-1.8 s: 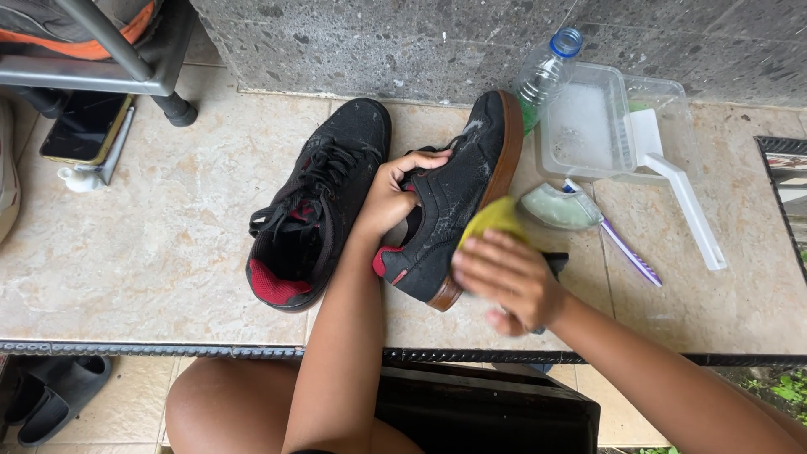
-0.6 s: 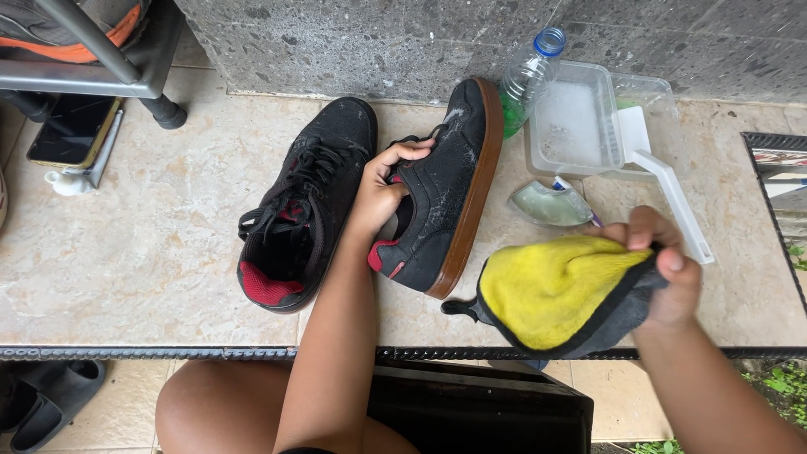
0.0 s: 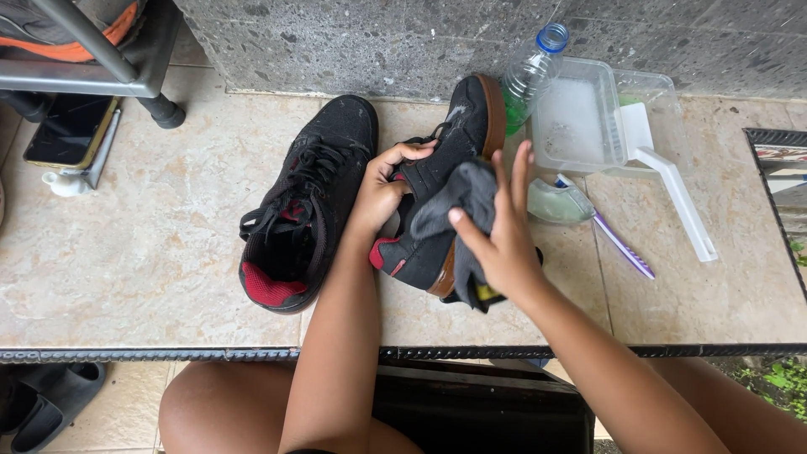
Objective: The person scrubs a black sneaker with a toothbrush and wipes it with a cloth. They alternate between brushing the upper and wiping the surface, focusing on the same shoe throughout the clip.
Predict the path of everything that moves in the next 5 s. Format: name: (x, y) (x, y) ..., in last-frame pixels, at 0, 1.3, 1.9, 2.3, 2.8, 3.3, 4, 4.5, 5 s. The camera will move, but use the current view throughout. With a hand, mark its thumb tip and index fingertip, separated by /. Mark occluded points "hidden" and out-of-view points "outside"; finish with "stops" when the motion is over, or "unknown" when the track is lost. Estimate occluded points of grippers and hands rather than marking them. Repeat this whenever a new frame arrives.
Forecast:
yellow and gray cloth: (469, 227) (464, 218) (474, 182) (465, 241) (482, 172) (473, 253) (490, 202) (492, 202) (497, 210)
right hand: (455, 208)/(498, 143) (447, 228)/(447, 187) (478, 162)/(461, 143) (446, 252)/(437, 230) (489, 145)/(476, 132) (440, 286)/(438, 263) (488, 195)/(485, 183) (486, 192)/(485, 183) (489, 186)/(489, 188)

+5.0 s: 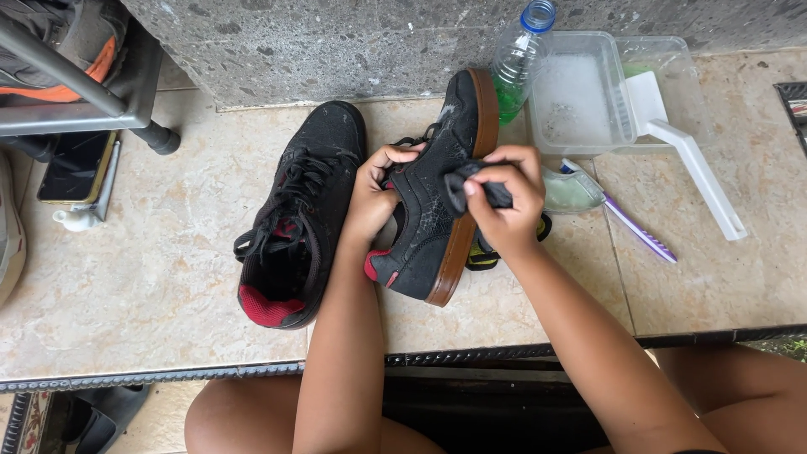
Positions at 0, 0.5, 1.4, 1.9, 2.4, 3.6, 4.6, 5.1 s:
black sneaker with red lining and brown sole: (435, 190) (433, 188) (436, 190) (439, 190) (451, 199) (427, 219) (429, 181) (424, 181)
yellow and gray cloth: (487, 202) (480, 215) (493, 201) (496, 201) (517, 207) (487, 224) (495, 219) (495, 219)
purple and white toothbrush: (620, 213) (620, 213) (620, 213) (620, 213) (620, 213) (620, 213) (620, 213) (600, 193)
left hand: (424, 189)/(418, 159) (421, 186)/(413, 156) (423, 187)/(415, 157) (430, 183)/(419, 153) (432, 192)/(429, 166) (422, 218)/(436, 168) (402, 175)/(390, 160) (397, 180)/(385, 134)
right hand: (475, 177)/(476, 179) (459, 219)/(482, 205) (483, 168)/(507, 173) (501, 158)/(508, 174) (527, 153)/(525, 168) (482, 193)/(472, 177) (529, 185)/(514, 173) (599, 208)/(606, 204)

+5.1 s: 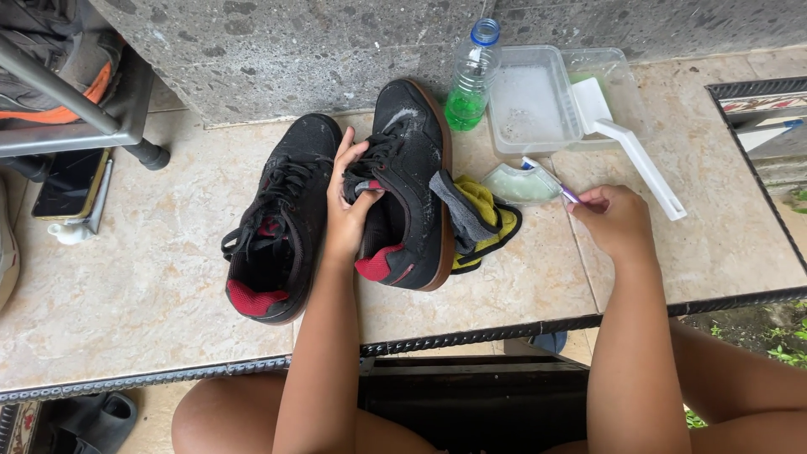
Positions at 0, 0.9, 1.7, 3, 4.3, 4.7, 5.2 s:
purple and white toothbrush: (569, 193) (563, 198) (495, 202) (487, 223) (487, 217) (470, 214) (481, 203)
left hand: (381, 187)/(368, 146) (378, 195)/(379, 166) (370, 191)/(374, 169) (390, 189)/(389, 160) stops
right hand: (570, 207)/(576, 204) (586, 216)/(573, 197) (527, 186)/(516, 160) (524, 183)/(527, 182) (517, 174)/(527, 171) (495, 167)/(506, 166) (511, 159)/(521, 154)

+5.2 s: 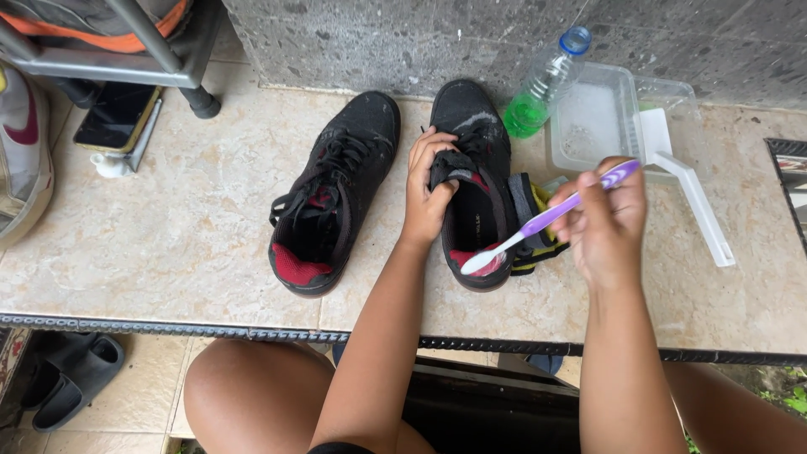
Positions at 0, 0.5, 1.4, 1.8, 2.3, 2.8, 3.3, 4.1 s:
purple and white toothbrush: (550, 216) (645, 228) (589, 238) (589, 239) (619, 224) (654, 161) (657, 193) (569, 243)
right hand: (590, 176)/(599, 173) (677, 190)/(692, 194) (641, 207)/(644, 220) (644, 209)/(650, 219) (669, 189)/(672, 196) (679, 151)/(697, 164) (690, 198)/(698, 218) (610, 223)/(628, 221)

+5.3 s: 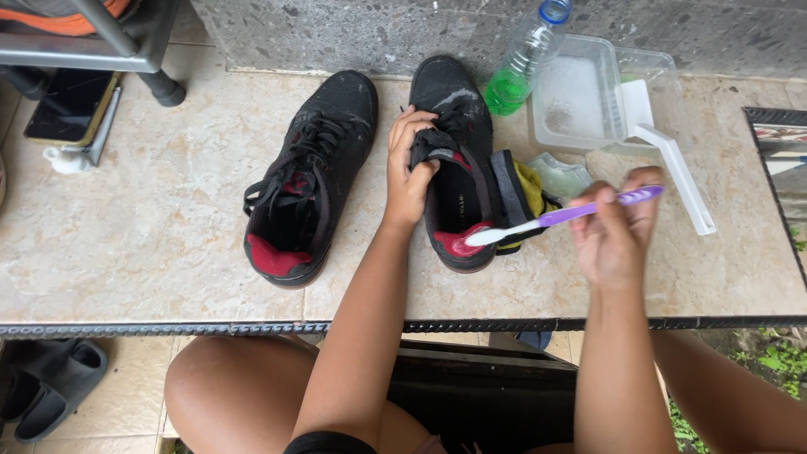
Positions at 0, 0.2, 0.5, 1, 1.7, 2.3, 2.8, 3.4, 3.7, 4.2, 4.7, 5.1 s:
purple and white toothbrush: (564, 216) (568, 219) (565, 215) (560, 219) (566, 219) (552, 219) (554, 215) (532, 218) (525, 212) (641, 197) (625, 198) (585, 230)
right hand: (613, 192)/(633, 190) (612, 192)/(632, 193) (611, 187)/(630, 190) (603, 187)/(627, 191) (614, 195)/(637, 192) (604, 195)/(621, 191) (603, 188)/(624, 185) (562, 184)/(595, 176) (552, 181)/(586, 180) (679, 193)/(695, 207) (662, 200)/(677, 211) (601, 211)/(628, 207)

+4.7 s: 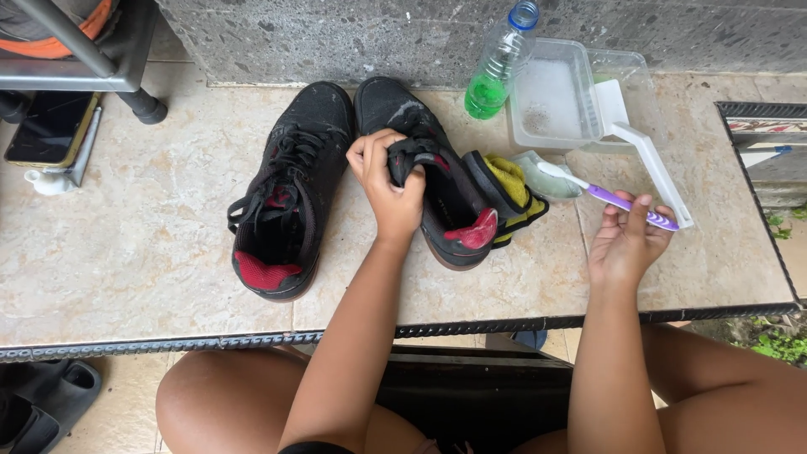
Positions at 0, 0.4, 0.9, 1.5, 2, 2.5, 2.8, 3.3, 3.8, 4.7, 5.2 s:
purple and white toothbrush: (607, 195) (562, 229) (487, 221) (485, 225) (470, 226) (450, 217) (447, 212) (429, 207) (428, 201) (468, 226) (451, 228)
left hand: (414, 168)/(407, 150) (421, 161)/(411, 129) (433, 150)/(417, 121) (442, 153)/(423, 128) (443, 153)/(425, 130) (446, 155)/(429, 133) (447, 156)/(430, 133) (449, 164)/(432, 135) stops
right hand: (642, 196)/(657, 206) (576, 211)/(601, 205) (478, 211)/(492, 205) (477, 213)/(494, 205) (452, 220)/(463, 211) (431, 206)/(438, 197) (431, 199)/(438, 187) (421, 199)/(425, 190) (422, 196)/(432, 191) (447, 214)/(458, 213) (439, 226)/(449, 218)

